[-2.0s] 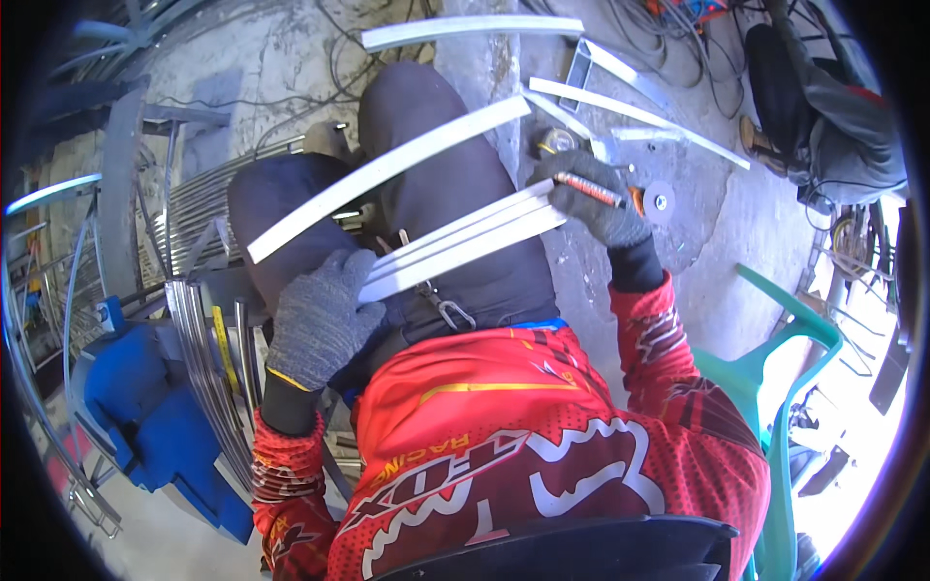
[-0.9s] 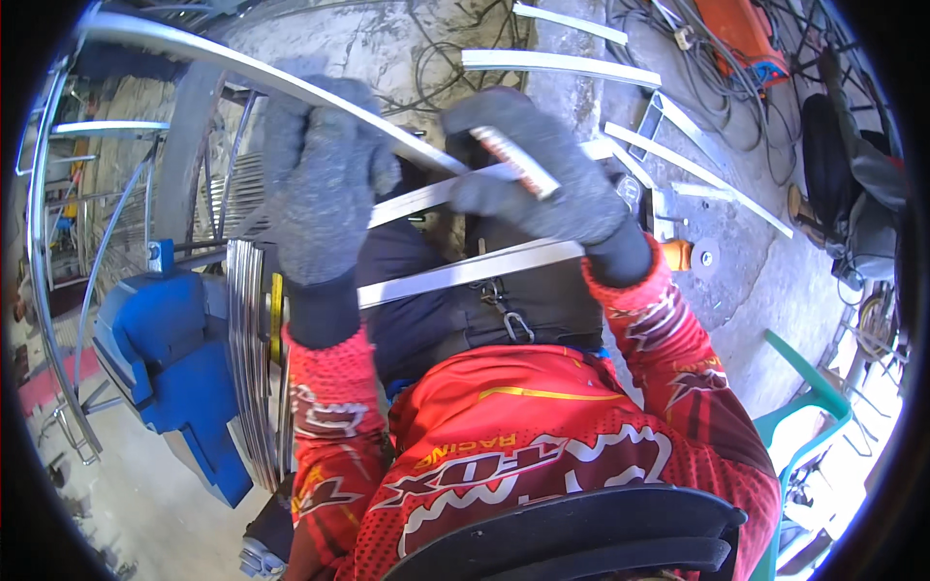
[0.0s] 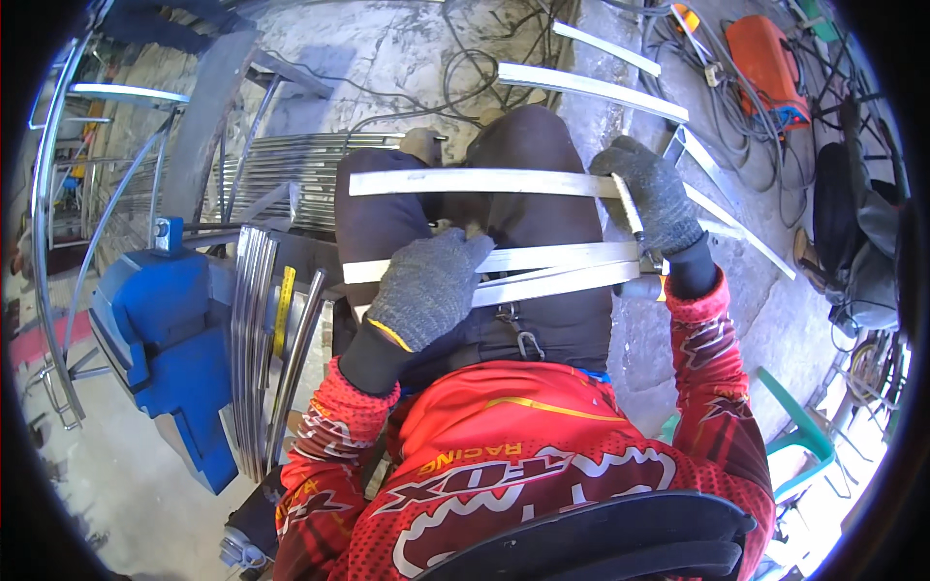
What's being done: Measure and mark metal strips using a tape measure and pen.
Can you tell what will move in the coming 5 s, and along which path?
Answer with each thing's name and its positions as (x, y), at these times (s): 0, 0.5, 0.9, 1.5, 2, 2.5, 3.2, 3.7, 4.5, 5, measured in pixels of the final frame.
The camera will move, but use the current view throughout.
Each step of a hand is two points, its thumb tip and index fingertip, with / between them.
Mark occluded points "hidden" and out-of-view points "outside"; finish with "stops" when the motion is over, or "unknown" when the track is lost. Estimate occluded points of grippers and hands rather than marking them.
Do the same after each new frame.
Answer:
white and red marker pen: (628, 205) (598, 192) (719, 179) hidden hidden hidden (651, 239) (642, 232) (710, 164) (715, 161)
yellow tape measure: (648, 221) (648, 221) (648, 221) (637, 224) (622, 213) (711, 190) (590, 199) (610, 215) (494, 180) (530, 174)
silver metal strip: (487, 180) (472, 192) (508, 186) (521, 189) (517, 196) (487, 202) stops
left hand: (473, 276)/(480, 246) (469, 272)/(472, 242) (401, 203)/(407, 167) (419, 222)/(423, 187) (416, 235)/(422, 198) (643, 276)/(641, 208) (593, 202)/(565, 166) (593, 200)/(574, 192) (314, 224)/(315, 214) (313, 221)/(316, 212)
right hand: (609, 196)/(602, 168) (588, 200)/(571, 156) (690, 154)/(682, 142) (635, 239)/(641, 208) (617, 229)/(623, 197) (743, 177)/(725, 169) (590, 252)/(618, 161) (613, 233)/(607, 175) (695, 186)/(676, 148) (699, 184)/(688, 148)

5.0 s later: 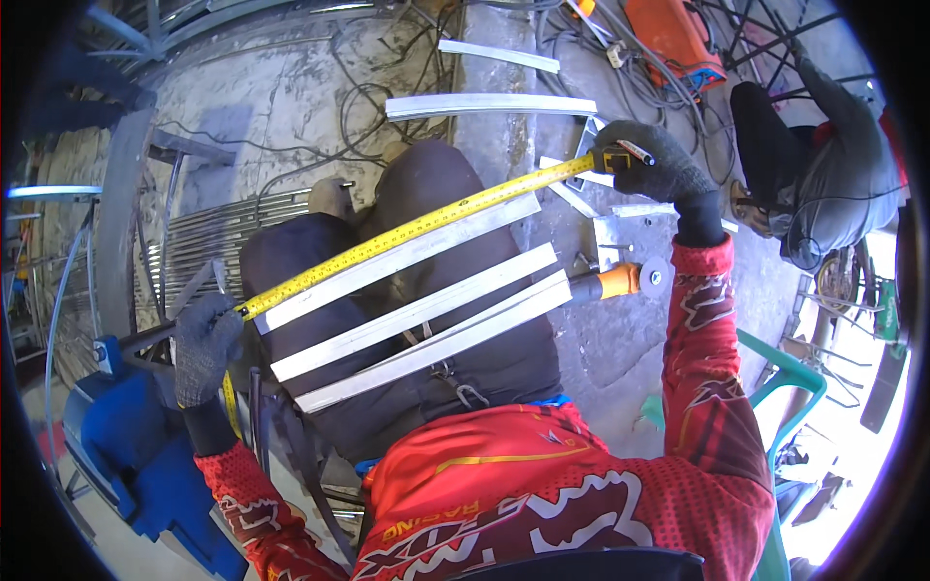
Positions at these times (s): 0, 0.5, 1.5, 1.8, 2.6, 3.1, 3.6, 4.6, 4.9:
white and red marker pen: (635, 151) (608, 152) (543, 164) (572, 147) (554, 204) (621, 166) (642, 162) (589, 171) (565, 217)
yellow tape measure: (436, 219) (434, 215) (387, 227) (395, 216) (390, 218) (397, 129) (441, 229) (416, 283) (407, 267)
left hand: (233, 318)/(233, 306) (228, 314)/(227, 302) (225, 301)/(223, 287) (215, 286)/(215, 271) (194, 274)/(195, 265) (104, 141)/(111, 124) (178, 301)/(180, 292) (242, 320)/(241, 317) (238, 319)/(238, 308)
right hand: (621, 178)/(603, 144) (598, 186)/(578, 161) (516, 184)/(510, 180) (534, 165)/(527, 162) (535, 206)/(553, 181) (601, 171)/(601, 154) (639, 187)/(633, 172) (578, 181)/(571, 166) (543, 226)/(539, 197)

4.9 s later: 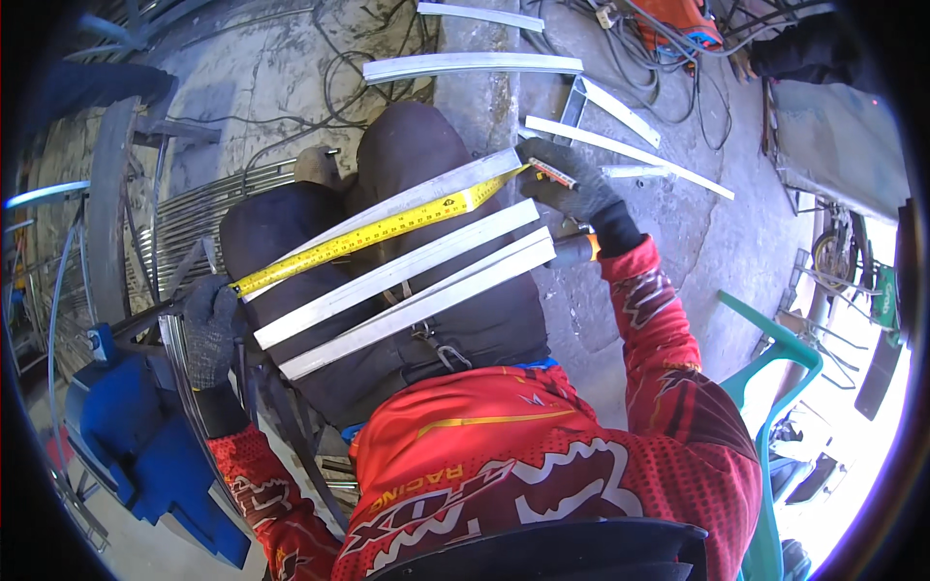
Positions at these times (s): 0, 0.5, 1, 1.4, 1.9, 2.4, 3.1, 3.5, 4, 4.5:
white and red marker pen: (552, 174) (584, 138) (577, 104) (603, 125) (580, 140) (591, 124) (488, 178) (569, 140) (564, 125) (563, 129)
yellow tape measure: (389, 227) (398, 219) (387, 194) (382, 207) (358, 216) (363, 207) (334, 222) (351, 212) stops
left hand: (224, 289)/(225, 279) (230, 291)/(231, 284) (230, 290)/(234, 284) (237, 291)/(238, 281) (242, 282)/(240, 269) (244, 277)/(244, 263) (245, 275)/(243, 262) stops
right hand: (530, 184)/(525, 154) (547, 143)/(537, 150) (544, 116)/(535, 113) (560, 119)/(554, 118) (541, 126)/(534, 116) (549, 112)/(544, 106) (452, 167)/(437, 143) (522, 147)/(513, 124) (526, 143)/(511, 127) (525, 140)/(510, 124)

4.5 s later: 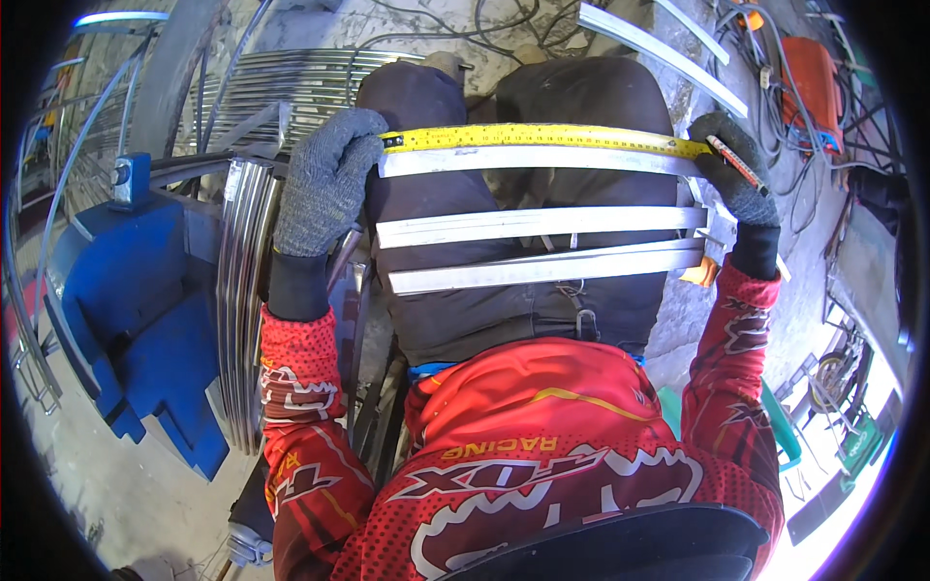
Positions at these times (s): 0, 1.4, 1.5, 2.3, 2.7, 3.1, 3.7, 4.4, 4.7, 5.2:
white and red marker pen: (737, 164) (612, 165) (537, 180) (497, 168) (500, 166) (501, 180) stops
yellow tape measure: (543, 135) (503, 138) (451, 141) (427, 143) stops
right hand: (702, 154)/(696, 134) (581, 134)/(564, 106) (507, 137)/(488, 138) (438, 171)/(448, 148) (442, 172)/(450, 151) (445, 185)/(444, 159) (443, 184)/(444, 160) (445, 188)/(438, 161) (446, 189)/(439, 163) (449, 186)/(446, 157)

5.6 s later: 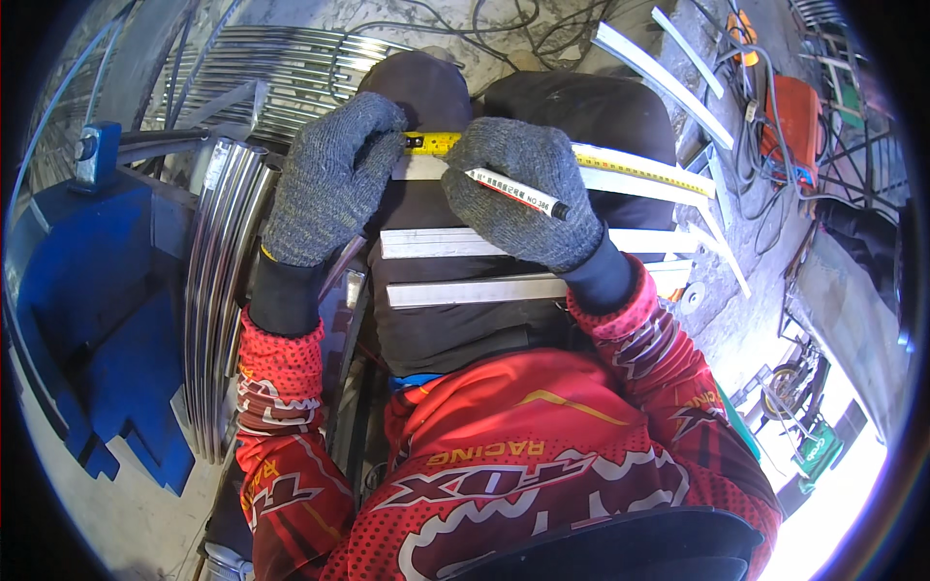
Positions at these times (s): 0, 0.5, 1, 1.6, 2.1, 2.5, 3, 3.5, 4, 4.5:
white and red marker pen: (511, 190) (511, 191) (536, 186) (653, 207) (717, 207) (706, 198) (742, 224) (619, 208) (605, 204) (592, 201)
yellow tape measure: (436, 142) (436, 142) (451, 145) (559, 155) (572, 156) (563, 150) (569, 151) (521, 146) stops
left hand: (392, 135)/(396, 118) (391, 137)/(397, 119) (392, 137)/(397, 121) (385, 140)/(385, 128) (368, 142)/(369, 129) (368, 139)/(373, 129) (382, 139)/(380, 129) stops
right hand: (457, 191)/(457, 162) (452, 194)/(454, 169) (471, 188)/(482, 167) (603, 188)/(618, 176) (692, 197)/(699, 172) (682, 177)/(682, 166) (727, 201)/(730, 184) (572, 191)/(593, 170) (549, 189)/(572, 170) (546, 188)/(563, 176)

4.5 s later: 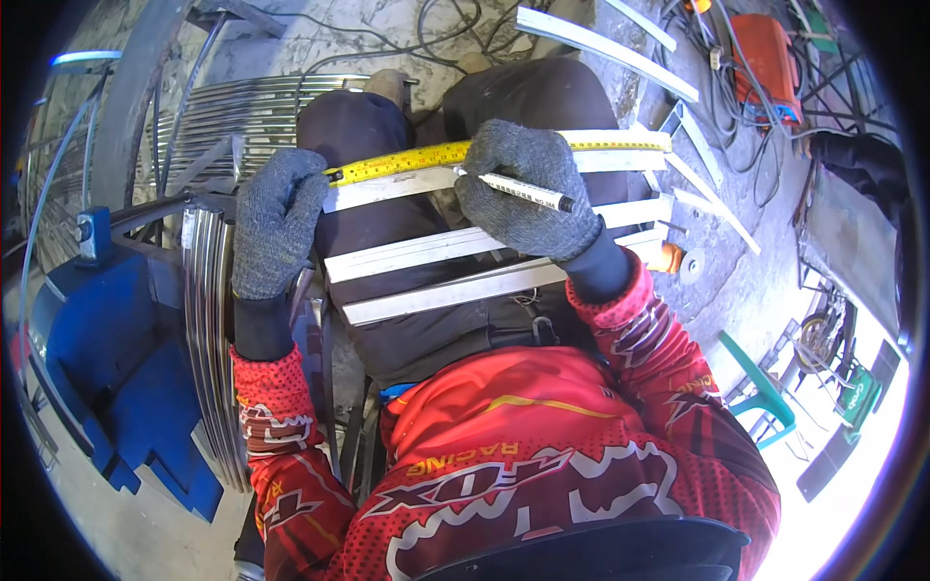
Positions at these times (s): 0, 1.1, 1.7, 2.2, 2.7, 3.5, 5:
white and red marker pen: (516, 189) (513, 188) (525, 182) (515, 187) (519, 182) (626, 165) (584, 178)
yellow tape measure: (448, 153) (447, 153) (452, 153) (447, 153) (449, 152) (499, 146) (497, 146)
right hand: (466, 188)/(479, 172) (462, 189)/(476, 173) (464, 182)/(480, 170) (464, 187)/(476, 171) (467, 185)/(480, 170) (576, 158)/(596, 150) (533, 173)/(548, 164)

